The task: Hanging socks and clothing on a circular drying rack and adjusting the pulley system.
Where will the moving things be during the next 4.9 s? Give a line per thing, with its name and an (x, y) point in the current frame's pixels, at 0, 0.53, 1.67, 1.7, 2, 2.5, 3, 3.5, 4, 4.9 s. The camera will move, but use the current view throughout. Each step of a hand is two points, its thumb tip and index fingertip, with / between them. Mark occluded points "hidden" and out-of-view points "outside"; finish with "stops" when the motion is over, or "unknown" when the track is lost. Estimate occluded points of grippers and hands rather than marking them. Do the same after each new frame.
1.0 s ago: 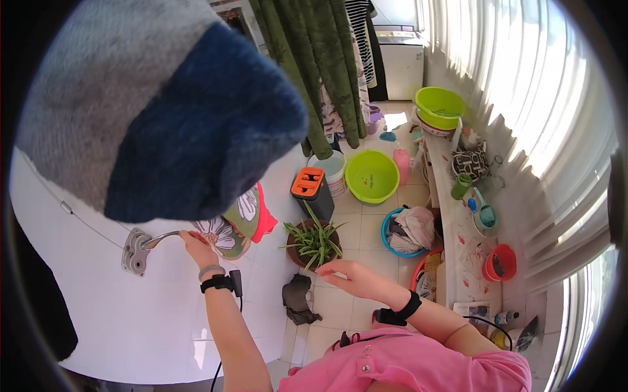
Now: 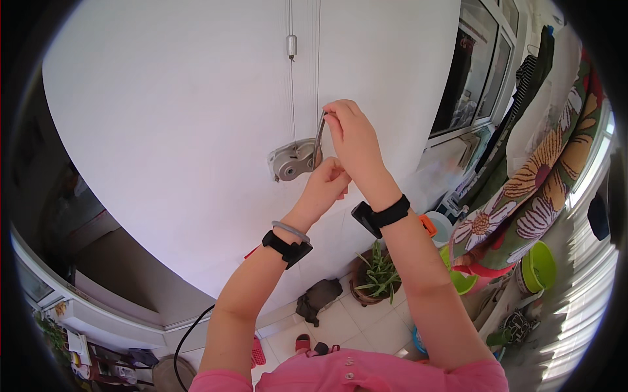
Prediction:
metal crank handle: (319, 140) (286, 174) (305, 146) (306, 145) (308, 186) (330, 176) (336, 149) (304, 183) (329, 143) (331, 193)
left hand: (350, 171)/(350, 171) (256, 220)/(260, 220) (239, 224)/(232, 191) (244, 223)/(237, 191) (253, 224)/(251, 197) (252, 233)/(249, 208) (253, 235)/(252, 215) (250, 238)/(248, 219) (247, 239)/(244, 220) (343, 255)/(347, 237)
right hand: (333, 118)/(333, 112) (269, 197)/(272, 183) (287, 126)/(299, 123) (311, 125)/(323, 124) (299, 211)/(306, 208) (337, 192)/(345, 192) (358, 139)/(369, 141) (275, 213)/(285, 212) (346, 124)/(355, 127) (347, 254)/(348, 239)

